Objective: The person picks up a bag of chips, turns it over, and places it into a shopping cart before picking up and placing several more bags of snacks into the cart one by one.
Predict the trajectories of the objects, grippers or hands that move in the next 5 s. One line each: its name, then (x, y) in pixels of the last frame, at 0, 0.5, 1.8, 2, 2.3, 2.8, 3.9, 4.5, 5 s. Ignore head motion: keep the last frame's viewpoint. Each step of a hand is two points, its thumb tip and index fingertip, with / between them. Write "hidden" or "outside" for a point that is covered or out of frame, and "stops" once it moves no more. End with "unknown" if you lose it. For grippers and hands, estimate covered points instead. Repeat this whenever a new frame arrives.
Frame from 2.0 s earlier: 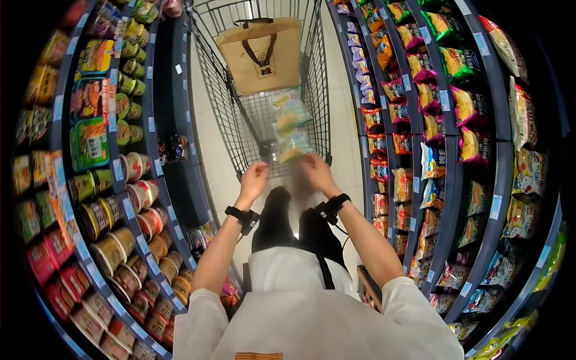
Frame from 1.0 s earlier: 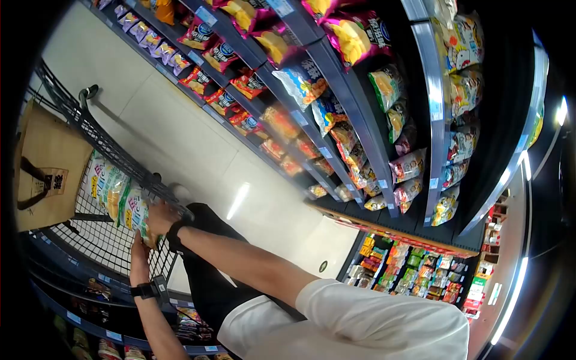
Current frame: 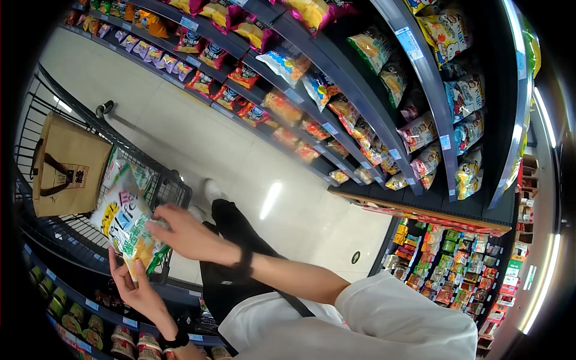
white and green chip bag: (129, 222) (280, 184) (407, 151) (411, 132) (402, 120) hidden (394, 102) stops
left hand: (135, 261)/(133, 263) (272, 244)/(260, 234) (398, 162)/(389, 147) (402, 139)/(394, 125) (403, 108)/(398, 101) (382, 103)/(379, 97) (303, 217)/(299, 223) (125, 248)/(125, 243) (116, 206)/(118, 205)
right hand: (152, 228)/(160, 222) (301, 208)/(302, 193) (404, 170)/(403, 158) (409, 148)/(409, 140) (404, 124)/(404, 118) (399, 120)/(400, 116) (316, 202)/(309, 189) (134, 226)/(128, 213) (120, 184)/(124, 166)

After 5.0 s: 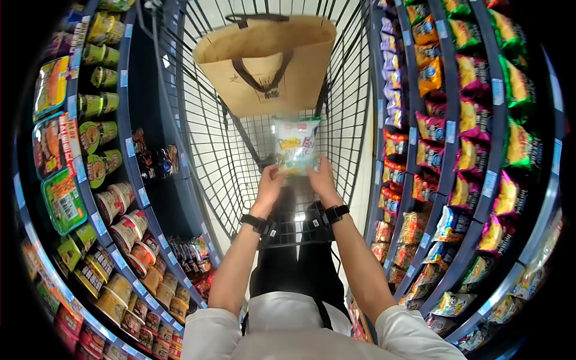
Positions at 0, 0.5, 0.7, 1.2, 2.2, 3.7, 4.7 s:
white and green chip bag: (296, 145) (297, 150) (293, 169) (360, 181) (417, 343) hidden (464, 281)
left hand: (283, 172)/(280, 167) (288, 169)/(277, 162) (284, 177)/(282, 179) (329, 257)/(306, 218) (413, 356)/(419, 344) (468, 285)/(473, 280) (376, 342)/(376, 337)
right hand: (307, 166)/(320, 154) (301, 165)/(314, 156) (301, 175)/(308, 175) (366, 253)/(387, 227) (405, 359)/(418, 349) (460, 308)/(462, 305) (309, 323)/(303, 318)

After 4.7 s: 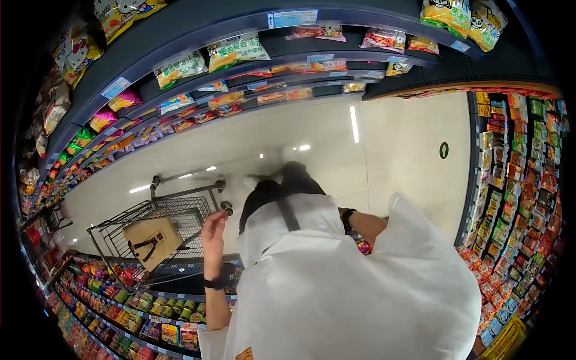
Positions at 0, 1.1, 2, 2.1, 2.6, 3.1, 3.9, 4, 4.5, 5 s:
left hand: (222, 220)/(223, 213) (184, 244)/(187, 238) (204, 238)/(207, 232) (205, 237)/(208, 232) (199, 243)/(199, 237) (192, 277)/(190, 273) (177, 282)/(172, 278) (190, 272)/(186, 271) (209, 263)/(213, 266) (216, 264)/(222, 264)
right hand: (322, 214)/(322, 216) (298, 217)/(293, 220) (319, 239)/(319, 243) (322, 236)/(323, 242) (347, 198)/(344, 197) (157, 225)/(162, 221) (160, 281)/(159, 272) (159, 265)/(159, 257) (191, 219)/(179, 214) (188, 223)/(184, 209)

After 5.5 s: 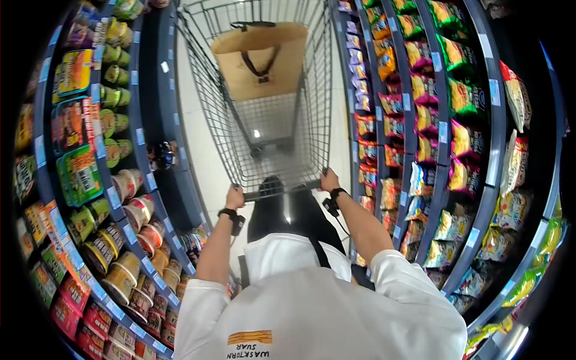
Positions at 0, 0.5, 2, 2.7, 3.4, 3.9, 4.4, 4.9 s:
metal shopping cart: (265, 99) (267, 82) (229, 1) stops
left hand: (241, 186)/(238, 186) (237, 160)/(236, 163) (310, 85)/(316, 94) (332, 50)/(332, 68) (342, 59)/(351, 70) (352, 57)/(355, 75) (358, 67)/(363, 81) (359, 50)/(371, 54)
right hand: (320, 174)/(324, 171) (321, 149)/(323, 146) (299, 20)/(301, 20) (323, 2)/(316, 3) outside outside outside outside

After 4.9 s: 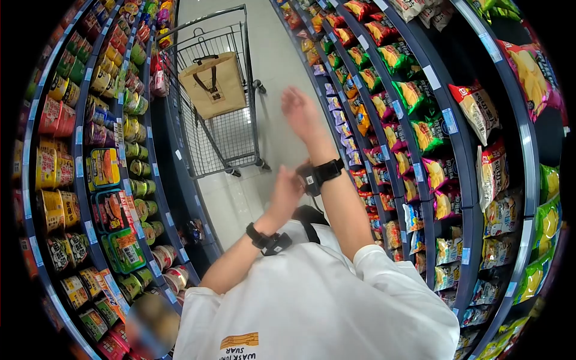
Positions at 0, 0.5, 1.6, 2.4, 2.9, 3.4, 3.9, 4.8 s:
left hand: (298, 169)/(311, 163) (316, 184)/(318, 171) (345, 210)/(342, 195) (397, 276)/(407, 292) (242, 194)/(247, 192) (91, 148)/(109, 135) (161, 119)/(160, 110) (186, 91)/(188, 91)
right hand: (296, 92)/(289, 89) (305, 97)/(304, 93) (282, 33)/(274, 36) (289, 65)/(286, 72) (229, 122)/(231, 124) (156, 257)/(147, 233) (163, 237)/(160, 223) (176, 224)/(170, 208)

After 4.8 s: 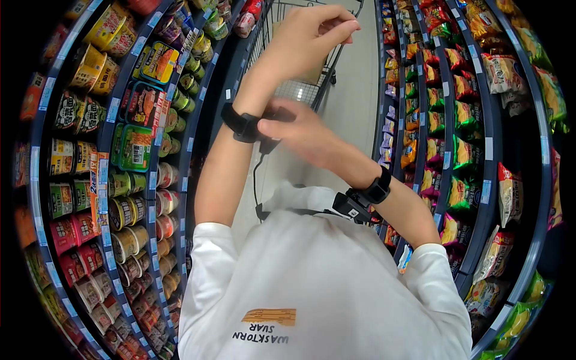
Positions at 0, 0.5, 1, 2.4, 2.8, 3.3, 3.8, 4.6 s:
metal shopping cart: (306, 72) (306, 72) (306, 72) (306, 72) (306, 72) (306, 72) (306, 72) (301, 55)
left hand: (353, 26)/(347, 27) (366, 31)/(362, 25) (401, 55)/(401, 57) (364, 59)/(357, 54) (283, 52)/(282, 52) (264, 67)/(264, 66) (273, 53)/(279, 56) (247, 112)/(232, 110)
right hand: (256, 128)/(247, 113) (261, 137)/(255, 115) (273, 166)/(258, 134) (303, 203)/(284, 177) (310, 89)/(301, 89) (304, 62)/(300, 65) (353, 55)/(340, 57) (304, 108)/(302, 125)

